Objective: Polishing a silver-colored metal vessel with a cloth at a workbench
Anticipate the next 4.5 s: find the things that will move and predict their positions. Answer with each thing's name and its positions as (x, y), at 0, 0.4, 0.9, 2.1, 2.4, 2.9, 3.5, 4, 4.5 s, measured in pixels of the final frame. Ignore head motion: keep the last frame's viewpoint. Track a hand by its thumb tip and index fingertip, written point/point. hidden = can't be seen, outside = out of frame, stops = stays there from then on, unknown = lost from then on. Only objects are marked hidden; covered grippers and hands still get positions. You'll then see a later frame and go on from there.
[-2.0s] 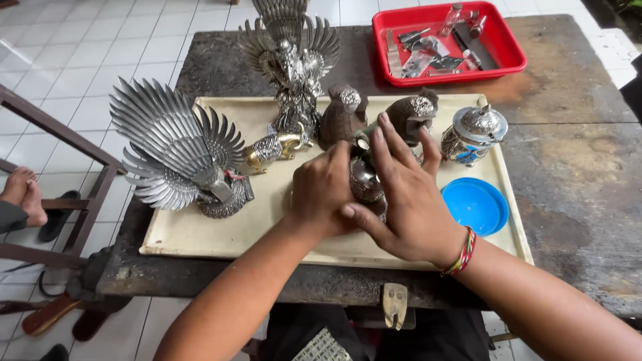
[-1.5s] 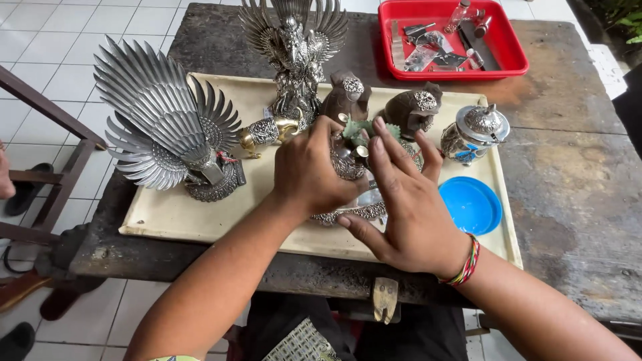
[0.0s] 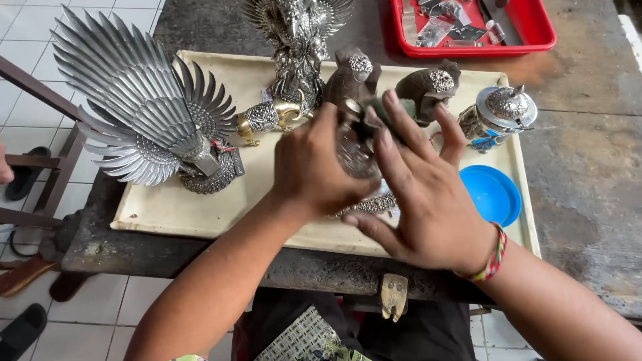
round silver footed vessel: (355, 152) (351, 155) (369, 164) (361, 158) (360, 162) (370, 170) (368, 178) (379, 185) (360, 192)
green polishing cloth: (379, 110) (379, 133) (385, 114) (383, 129) (382, 136) (384, 124) (382, 172) (395, 190) (365, 187)
left hand: (394, 172)/(348, 138) (388, 160)/(345, 128) (407, 196)/(355, 144) (394, 173)/(349, 136) (372, 162)/(350, 133) (367, 152)/(357, 141) (390, 185)/(363, 150) (380, 194)/(378, 157) (392, 217)/(351, 168)
right hand: (345, 221)/(378, 134) (351, 237)/(383, 160) (351, 219)/(377, 133) (351, 227)/(379, 137) (343, 223)/(359, 154) (346, 215)/(374, 129) (361, 206)/(390, 148) (371, 193)/(406, 152) (356, 230)/(381, 184)

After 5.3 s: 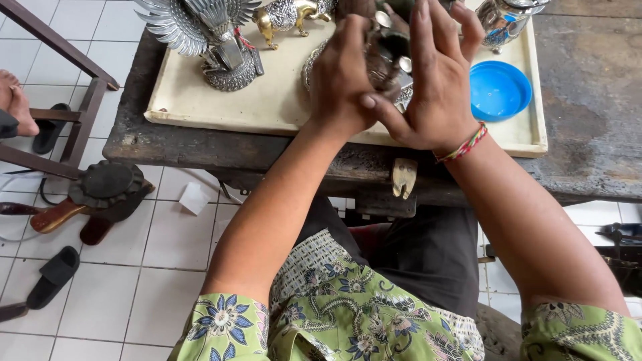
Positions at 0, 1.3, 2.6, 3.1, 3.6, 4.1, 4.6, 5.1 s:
round silver footed vessel: (384, 65) (379, 60) (385, 65) (381, 69) (397, 75) (403, 63) (375, 56) (379, 53)
green polishing cloth: (395, 42) (395, 22) (404, 31) (402, 34) (402, 40) (424, 21) (378, 17) (378, 18)
left hand: (404, 72)/(367, 38) (396, 64)/(360, 30) (401, 82)/(371, 34) (387, 63)/(374, 37) (397, 84)/(379, 21) (419, 79)/(402, 37) (410, 62)/(355, 26) (423, 52)/(382, 21)
right hand: (365, 102)/(417, 5) (362, 108)/(425, 3) (373, 131)/(394, 55) (357, 148)/(385, 76) (405, 89)/(420, 65) (411, 49)/(447, 15) (418, 48)/(417, 30) (364, 93)/(392, 35)

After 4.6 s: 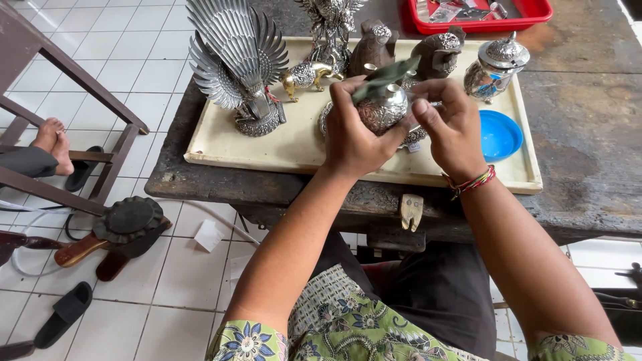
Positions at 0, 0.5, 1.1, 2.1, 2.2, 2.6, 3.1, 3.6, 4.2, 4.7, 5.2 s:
round silver footed vessel: (382, 108) (386, 105) (400, 112) (410, 112) (414, 111) (415, 109) (419, 108) (401, 119) (419, 102) (407, 112) (406, 112)
green polishing cloth: (384, 79) (384, 80) (374, 83) (371, 95) (379, 101) (378, 97) (389, 98) (385, 94) (391, 93) (386, 83) (403, 82)
left hand: (412, 113)/(366, 86) (421, 106)/(387, 82) (398, 107)/(390, 98) (405, 111)/(386, 111) (414, 108)/(386, 100) (418, 106)/(386, 106) (422, 122)/(398, 94) (423, 126)/(405, 100) (432, 134)/(395, 98) (379, 105)/(386, 111) (412, 122)/(406, 96)
right hand: (418, 101)/(417, 87) (374, 137)/(396, 91) (381, 138)/(414, 88) (384, 134)/(424, 93) (387, 123)/(426, 87) (390, 120)/(427, 88) (400, 124)/(431, 92) (374, 146)/(403, 106) (397, 115)/(440, 86) (384, 125)/(426, 93) (391, 128)/(421, 98)

